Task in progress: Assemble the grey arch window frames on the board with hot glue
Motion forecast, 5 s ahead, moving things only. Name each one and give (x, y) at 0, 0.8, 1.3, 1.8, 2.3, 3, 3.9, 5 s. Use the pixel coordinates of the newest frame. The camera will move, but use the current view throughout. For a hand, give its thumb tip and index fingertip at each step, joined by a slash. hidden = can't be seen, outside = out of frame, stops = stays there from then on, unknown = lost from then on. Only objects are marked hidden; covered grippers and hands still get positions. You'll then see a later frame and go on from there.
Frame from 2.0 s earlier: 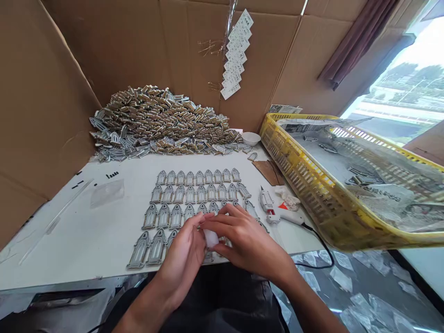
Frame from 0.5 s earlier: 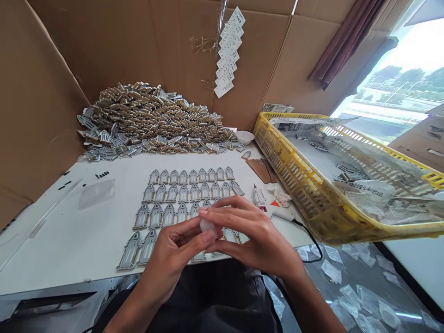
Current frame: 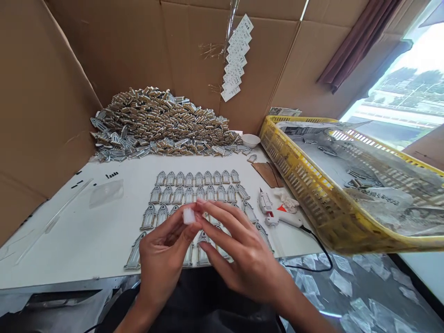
stack of translucent white plastic panes: (189, 216) (211, 239) (212, 244) (213, 244) (213, 243) (216, 244) (221, 241) (201, 227)
left hand: (200, 220)/(192, 203) (223, 251)/(227, 236) (226, 259)/(228, 240) (229, 263)/(229, 234) (229, 260)/(224, 241) (209, 240)/(217, 231) (223, 242)/(220, 226) (206, 232)/(216, 222)
right hand: (206, 244)/(192, 220) (212, 249)/(203, 232) (211, 255)/(201, 237) (214, 253)/(204, 232) (215, 250)/(204, 233) (207, 259)/(204, 233) (219, 264)/(219, 237) (219, 248)/(202, 248)

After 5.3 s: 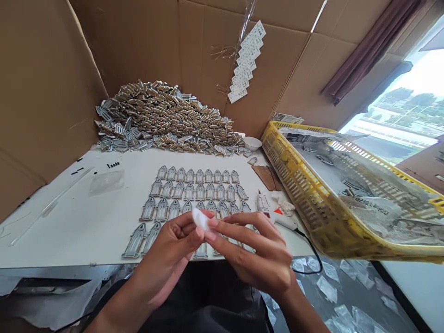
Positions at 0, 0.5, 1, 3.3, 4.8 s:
stack of translucent white plastic panes: (201, 220) (213, 235) (222, 251) (214, 225) (215, 238)
left hand: (205, 227)/(211, 216) (224, 251)/(224, 244) (235, 269)/(229, 266) (223, 223)/(221, 218) (226, 238)/(238, 240)
right hand: (221, 241)/(207, 236) (219, 256)/(216, 225) (223, 264)/(209, 237) (251, 250)/(234, 235) (219, 253)/(212, 231)

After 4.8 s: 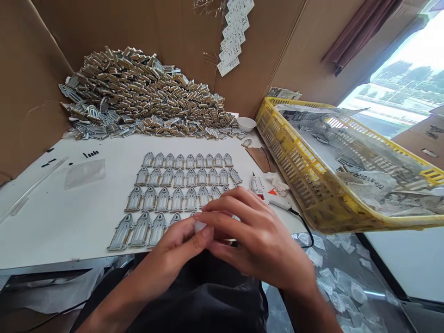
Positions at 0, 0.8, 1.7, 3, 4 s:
stack of translucent white plastic panes: (201, 227) (201, 233) (198, 221) (261, 265) (254, 259)
small clear plastic film: hidden hidden hidden (265, 217) (264, 228)
left hand: (213, 226)/(227, 227) (220, 230)/(221, 256) (219, 218)/(226, 217) (276, 252)/(272, 251) (267, 250)/(269, 262)
right hand: (206, 242)/(197, 220) (205, 247)/(196, 222) (216, 234)/(207, 207) (265, 209)/(261, 209) (269, 225)/(265, 224)

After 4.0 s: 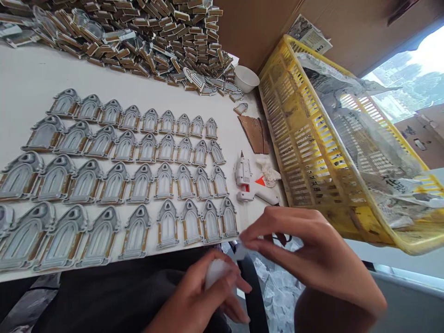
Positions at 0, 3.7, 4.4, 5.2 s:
stack of translucent white plastic panes: (219, 274) hidden hidden outside
grey arch window frame: (228, 217) (208, 221) (212, 216) (193, 224)
grey arch window frame: (211, 221) (211, 221) (211, 221) (191, 223)
right hand: (249, 245)/(244, 246) (211, 248)/(199, 207) (211, 245)/(199, 204) (193, 253)/(182, 216)

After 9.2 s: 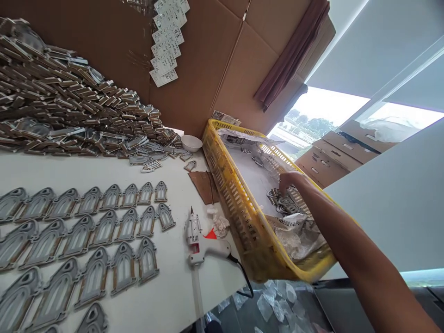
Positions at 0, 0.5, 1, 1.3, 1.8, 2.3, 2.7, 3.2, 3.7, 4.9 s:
bunch of grey arch window frames: hidden hidden (182, 254) (176, 262) (176, 263) (175, 245) (170, 235) (161, 240) (175, 293) (168, 321)
grey arch window frame: hidden hidden hidden hidden (163, 282) (159, 285) (155, 272) (145, 281) stops

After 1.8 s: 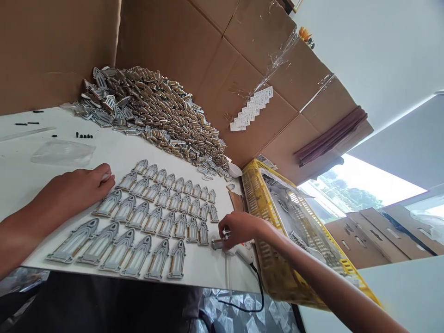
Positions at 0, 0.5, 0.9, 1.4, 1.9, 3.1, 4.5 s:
bunch of grey arch window frames: (223, 240) (226, 228) (221, 221) (220, 220) (233, 247) (223, 263) (224, 278)
grey arch window frame: (219, 243) (219, 243) (215, 236) stops
grey arch window frame: hidden hidden hidden hidden hidden (202, 273) (193, 262)
right hand: (224, 253)/(221, 239) (227, 241)/(220, 233) (218, 233)/(213, 225) (219, 227)/(217, 222) (215, 224)/(224, 245) (207, 255)/(214, 264) (223, 250)/(217, 259)

